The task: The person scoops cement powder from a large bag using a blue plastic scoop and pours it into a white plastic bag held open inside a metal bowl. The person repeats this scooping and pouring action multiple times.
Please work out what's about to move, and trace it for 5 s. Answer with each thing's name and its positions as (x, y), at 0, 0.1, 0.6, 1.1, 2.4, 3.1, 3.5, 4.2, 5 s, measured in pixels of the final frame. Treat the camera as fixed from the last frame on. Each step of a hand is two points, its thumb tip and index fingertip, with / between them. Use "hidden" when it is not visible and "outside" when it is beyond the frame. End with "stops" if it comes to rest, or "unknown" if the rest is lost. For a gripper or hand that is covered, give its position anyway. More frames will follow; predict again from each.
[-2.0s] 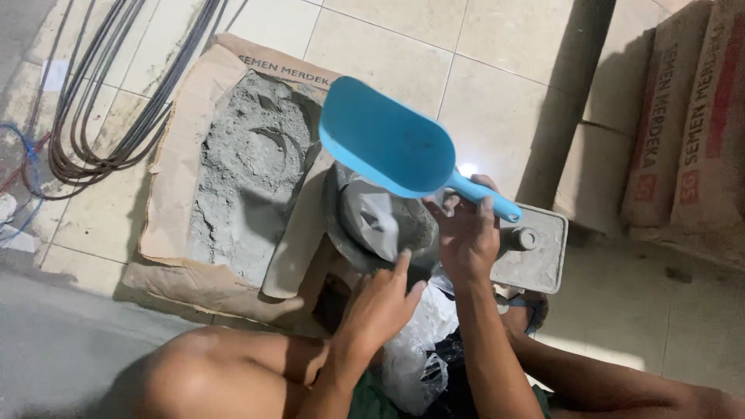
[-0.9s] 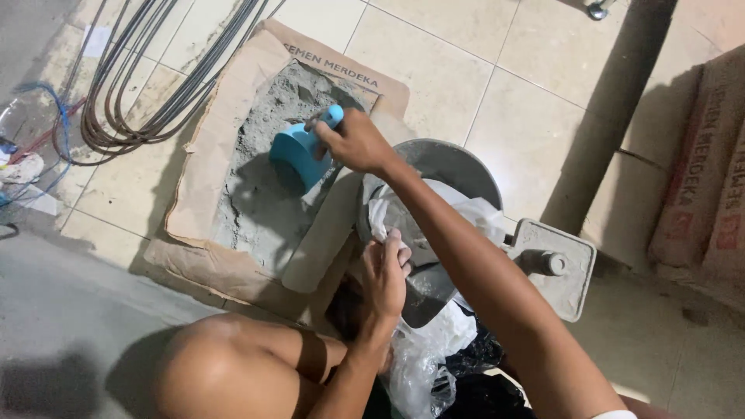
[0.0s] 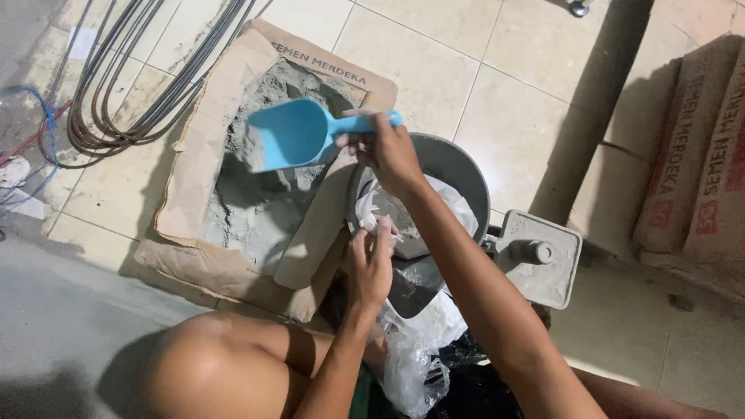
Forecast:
blue plastic scoop: (303, 133) (317, 118) (380, 113) (444, 124) (466, 175) (497, 219) (501, 222) (507, 223) (520, 228)
white plastic bag holding cement: (410, 219) (411, 218) (413, 213) (426, 215) (428, 223) (422, 222) (421, 221) (422, 217) (408, 218)
left hand: (386, 221)/(397, 240) (390, 222)/(400, 242) (394, 222)/(399, 223) (387, 214)/(379, 197) (400, 221)/(407, 234) (409, 219)/(403, 244) (408, 218)/(406, 243) (404, 251)/(401, 259) (445, 280)/(439, 281)
right hand: (367, 109)/(348, 113) (400, 111)/(378, 106) (479, 155)/(450, 137) (540, 193)/(516, 163) (574, 229)/(544, 202) (619, 241)/(574, 224) (632, 250)/(583, 229) (637, 256)/(592, 234) (659, 261)/(610, 241)

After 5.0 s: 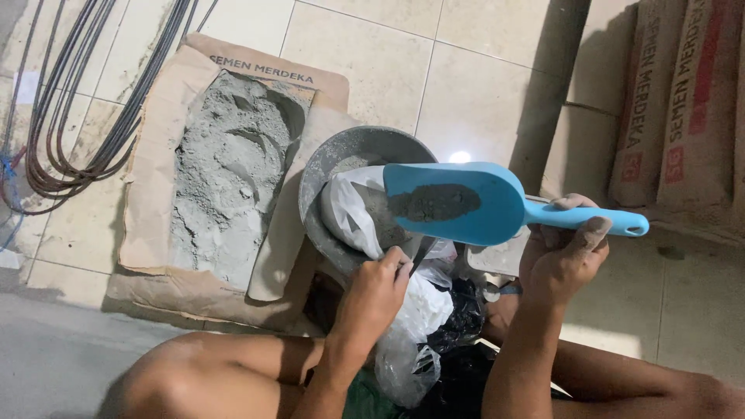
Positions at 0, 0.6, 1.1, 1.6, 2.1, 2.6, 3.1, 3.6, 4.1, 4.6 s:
blue plastic scoop: (475, 206) (466, 209) (439, 215) (482, 211) (474, 216) (416, 216) (421, 209) (406, 206) (403, 197) (402, 207)
left hand: (409, 269)/(404, 270) (356, 239)/(350, 245) (340, 251)/(332, 255) (346, 251)/(338, 254) (351, 248)/(341, 251) (346, 222)/(348, 203) (337, 199)/(334, 178) (334, 198)/(338, 173) (330, 210)/(334, 182) (337, 211)/(337, 181)
right hand: (610, 221)/(564, 206) (602, 221)/(552, 208) (568, 228)/(526, 215) (601, 238)/(563, 215) (548, 268)/(527, 252) (476, 225)/(462, 228) (484, 236)/(468, 229) (439, 236)/(433, 232) (429, 236)/(424, 226) (436, 244)/(422, 232)

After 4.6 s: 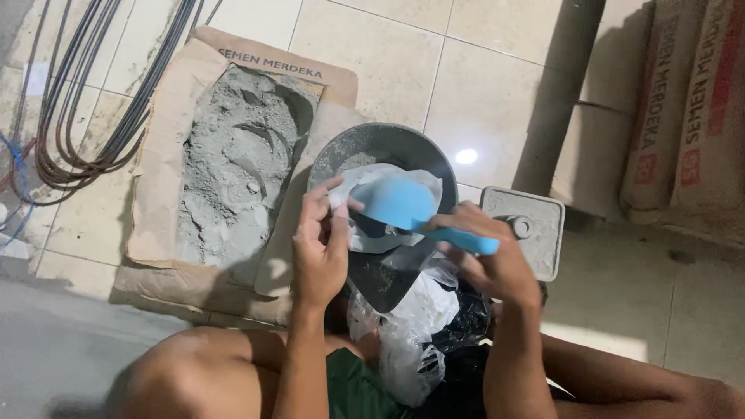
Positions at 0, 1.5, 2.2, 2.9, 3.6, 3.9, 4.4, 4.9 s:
blue plastic scoop: (407, 207) (412, 198) (439, 208) (474, 203) (399, 114) (297, 93) (269, 117) (273, 121)
left hand: (342, 210)/(342, 181) (338, 212)/(344, 182) (403, 267)/(397, 235) (386, 228)/(381, 223) (397, 253)/(380, 227) (374, 221)/(323, 199) (356, 213)/(356, 210) (349, 213)/(345, 208)
right hand: (441, 245)/(427, 233) (430, 221)/(424, 217) (497, 241)/(478, 228) (587, 241)/(553, 229) (518, 98)/(480, 91) (326, 62)/(317, 62) (272, 89)/(284, 106) (281, 90)/(283, 106)

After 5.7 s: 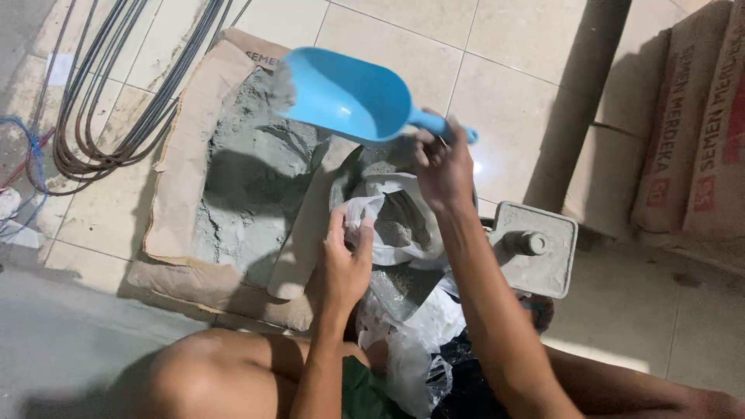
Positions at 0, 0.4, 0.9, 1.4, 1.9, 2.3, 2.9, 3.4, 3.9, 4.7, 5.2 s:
blue plastic scoop: (359, 99) (405, 137) (417, 139) (409, 144) (397, 133) (396, 138) (380, 130) (429, 147) (477, 187) (487, 206) (491, 207)
left hand: (366, 221)/(363, 214) (361, 226)/(361, 213) (357, 234)/(354, 231) (427, 287)/(417, 280) (396, 209)/(398, 203) (421, 262)/(398, 239) (425, 257)/(409, 241) (387, 232)/(341, 208) (357, 217)/(360, 233) (364, 236)/(363, 208) (364, 242)/(358, 210)
right hand: (453, 114)/(431, 114) (494, 189)/(469, 174) (502, 192)/(482, 170) (506, 193)/(484, 172) (492, 179)/(471, 160) (497, 187)/(472, 164) (487, 174)/(463, 152) (524, 195)/(505, 178) (598, 211)/(564, 189) (607, 219)/(570, 206) (616, 225)/(575, 211)

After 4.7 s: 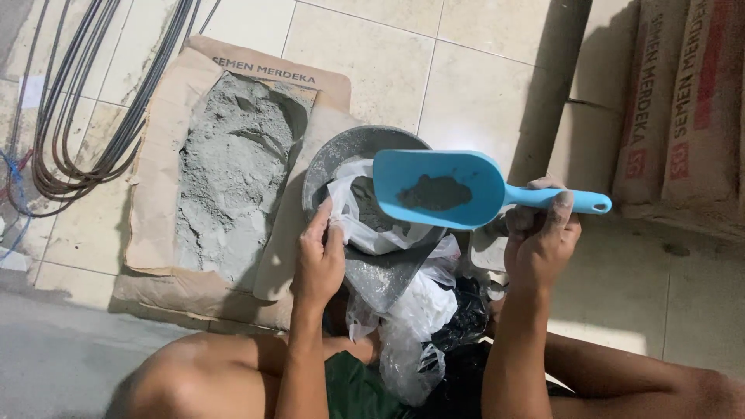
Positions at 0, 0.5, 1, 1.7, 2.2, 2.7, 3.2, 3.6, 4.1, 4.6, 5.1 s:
blue plastic scoop: (456, 191) (460, 191) (457, 194) (431, 167) (423, 163) (427, 159) (445, 167) (427, 173) (455, 163) (396, 127) (385, 93)
left hand: (337, 230)/(335, 202) (337, 236)/(331, 204) (328, 233)/(322, 203) (366, 222)/(316, 208) (327, 225)/(328, 209) (327, 216)/(339, 232) (342, 221)/(353, 235) (334, 214)/(341, 236) (341, 211)/(332, 215) (322, 210)/(335, 228) (408, 268)/(392, 244)
right hand: (572, 194)/(536, 184) (579, 199)/(542, 189) (576, 198)/(541, 189) (545, 143)/(503, 146) (527, 119)/(486, 126) (535, 111)/(490, 119) (545, 112)/(495, 126) (507, 130)/(465, 144) (571, 180)/(536, 166) (470, 180)/(459, 161) (482, 153)/(464, 125)

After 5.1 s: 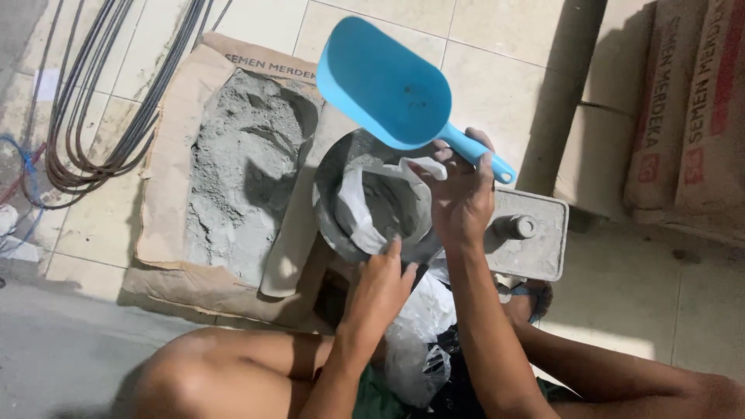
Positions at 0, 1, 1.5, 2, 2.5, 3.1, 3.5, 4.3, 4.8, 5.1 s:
blue plastic scoop: (396, 93) (315, 91) (283, 89) (286, 114) (307, 100) (358, 124) (395, 99) (404, 144) (379, 100) (404, 147)
left hand: (414, 268)/(398, 244) (370, 231)/(372, 226) (375, 216)/(368, 205) (368, 217)/(368, 223) (381, 229)/(352, 216) (347, 213)/(350, 236) (347, 213)/(346, 202) (344, 206)/(324, 198) (353, 235)/(337, 228) (340, 210)/(340, 229)
right hand: (492, 155)/(474, 126) (367, 62)/(348, 65) (300, 69)/(292, 72) (311, 74)/(304, 90) (385, 83)/(365, 82) (454, 168)/(431, 148) (486, 157)/(464, 131) (500, 187)/(477, 167) (483, 150)/(459, 128) (524, 171)/(493, 155)

